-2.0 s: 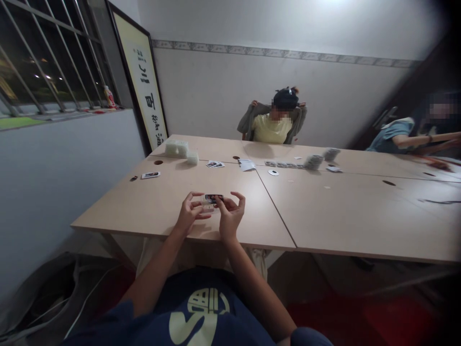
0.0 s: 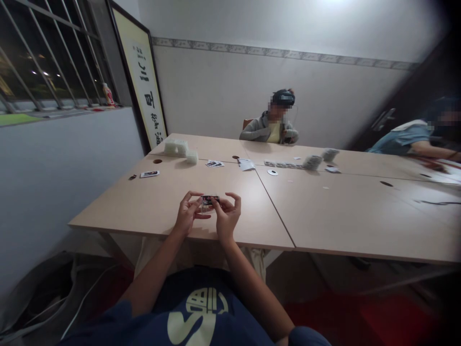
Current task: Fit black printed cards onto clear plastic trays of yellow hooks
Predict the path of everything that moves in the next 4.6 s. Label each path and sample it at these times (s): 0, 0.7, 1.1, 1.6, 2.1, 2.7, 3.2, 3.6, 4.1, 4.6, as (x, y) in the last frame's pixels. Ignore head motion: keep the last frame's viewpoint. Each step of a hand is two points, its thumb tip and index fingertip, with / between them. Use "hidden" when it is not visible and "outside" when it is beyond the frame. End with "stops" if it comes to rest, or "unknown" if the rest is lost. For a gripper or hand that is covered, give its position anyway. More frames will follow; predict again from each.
black printed card: (211, 199) (210, 199) (210, 199) (212, 201) (224, 200) (221, 180) (221, 185) stops
clear plastic tray of yellow hooks: (207, 205) (206, 204) (206, 204) (208, 206) (219, 206) (214, 189) (216, 193) stops
left hand: (205, 198)/(201, 196) (205, 198)/(200, 196) (205, 198)/(200, 196) (207, 199)/(202, 197) (213, 196)/(207, 190) (206, 170)/(203, 168) (209, 176)/(203, 172) stops
right hand: (213, 199)/(226, 195) (213, 198)/(225, 195) (213, 197)/(225, 195) (215, 200)/(228, 197) (228, 200)/(256, 195) (226, 179)/(261, 171) (225, 184)/(261, 176) stops

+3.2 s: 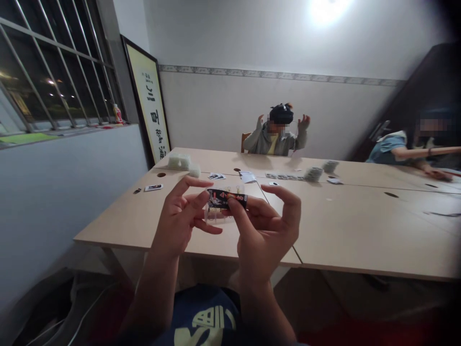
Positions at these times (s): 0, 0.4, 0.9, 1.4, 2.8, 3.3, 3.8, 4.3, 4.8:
right hand: (230, 199)/(262, 191) (231, 199)/(263, 189) (230, 200)/(265, 190) (232, 201)/(264, 190) (230, 200)/(261, 190) (230, 201)/(261, 191) (231, 206)/(268, 200) (235, 207)/(271, 200) (234, 205)/(268, 197)

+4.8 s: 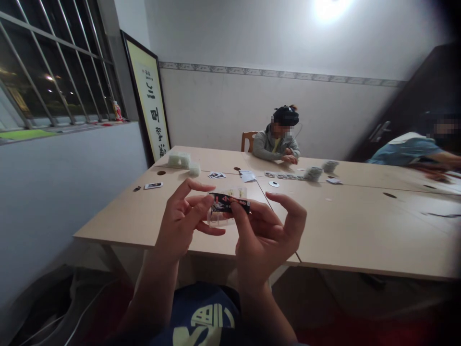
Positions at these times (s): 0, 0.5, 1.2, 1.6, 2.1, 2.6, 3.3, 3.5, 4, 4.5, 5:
left hand: (217, 194)/(211, 192) (217, 194)/(211, 192) (218, 197)/(211, 193) (219, 196)/(212, 191) (219, 196)/(211, 190) (220, 196)/(211, 191) (219, 198)/(211, 193) (218, 198)/(211, 193) (216, 195)/(210, 194) (210, 187)/(208, 194) (211, 190)/(209, 194)

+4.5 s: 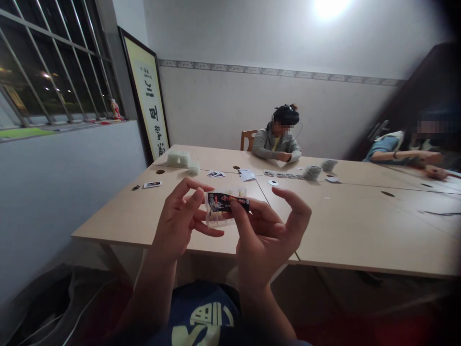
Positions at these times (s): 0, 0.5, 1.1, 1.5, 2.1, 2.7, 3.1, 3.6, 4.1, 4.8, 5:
black printed card: (228, 203) (227, 203) (227, 203) (227, 203) (227, 202) (227, 201) (227, 201) (226, 198) (224, 197) (219, 195) (218, 194)
clear plastic tray of yellow hooks: (222, 210) (222, 209) (222, 209) (222, 209) (222, 209) (222, 209) (221, 208) (221, 206) (221, 204) (217, 201) (217, 200)
left hand: (210, 186)/(207, 193) (210, 188)/(208, 193) (209, 187)/(207, 193) (215, 192)/(209, 193) (213, 190)/(206, 194) (215, 191)/(206, 195) (215, 190)/(206, 195) (215, 187)/(203, 192) (213, 185)/(202, 190) (208, 184)/(198, 189) (207, 184)/(197, 189)
right hand: (233, 202)/(275, 193) (234, 202)/(275, 193) (233, 201)/(275, 191) (233, 201)/(274, 192) (232, 202)/(268, 193) (231, 201)/(266, 190) (230, 201)/(261, 188) (227, 199)/(259, 181) (227, 199)/(265, 184) (231, 196)/(233, 198) (230, 195)/(231, 197)

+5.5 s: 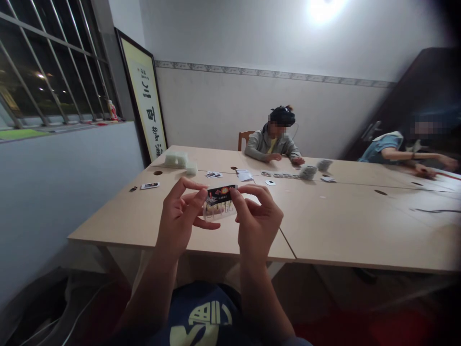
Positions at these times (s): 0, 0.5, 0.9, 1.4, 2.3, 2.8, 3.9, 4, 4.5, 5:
clear plastic tray of yellow hooks: (220, 203) (222, 205) (221, 206) (222, 210) (221, 210) (223, 212) (219, 200) (219, 198) stops
left hand: (211, 188)/(200, 192) (214, 190)/(203, 195) (213, 191)/(203, 195) (214, 194)/(203, 199) (213, 195)/(205, 195) (218, 202)/(207, 196) (214, 203)/(203, 189) (217, 204)/(204, 189) (231, 206)/(206, 192) (230, 205)/(203, 192)
right hand: (233, 189)/(233, 193) (235, 191)/(237, 198) (234, 191)/(237, 198) (235, 194)/(239, 203) (239, 192)/(246, 202) (238, 190)/(238, 195) (231, 196)/(236, 202) (233, 195)/(235, 199) stops

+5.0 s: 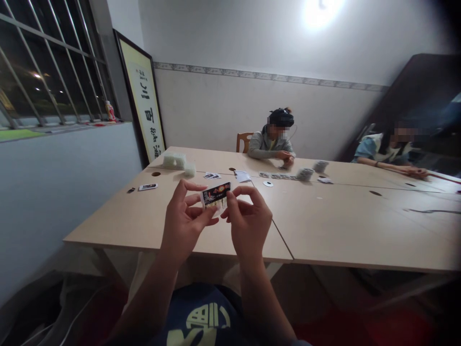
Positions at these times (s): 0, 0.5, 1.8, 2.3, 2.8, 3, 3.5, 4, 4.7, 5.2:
black printed card: (217, 193) (215, 195) (211, 195) (211, 196) (210, 198) (211, 198) (209, 199) (219, 196) (219, 202) (218, 203)
clear plastic tray of yellow hooks: (216, 198) (215, 199) (210, 199) (211, 198) (211, 197) (211, 196) (209, 197) (217, 200) (220, 210) (219, 212)
left hand: (228, 206)/(202, 193) (225, 205)/(200, 196) (219, 199)/(202, 193) (221, 199)/(202, 192) (220, 204)/(203, 194) (218, 205)/(203, 194) (213, 205)/(203, 194) (226, 204)/(209, 189) (215, 197)/(205, 197) (216, 202)/(205, 203)
right hand: (228, 193)/(232, 199) (225, 189)/(229, 196) (225, 198)/(222, 203) (222, 201)/(219, 204) (221, 205)/(218, 209) (221, 205)/(218, 210) (218, 206)/(216, 210) (232, 193)/(233, 199) (234, 194)/(238, 202) (231, 193)/(239, 205)

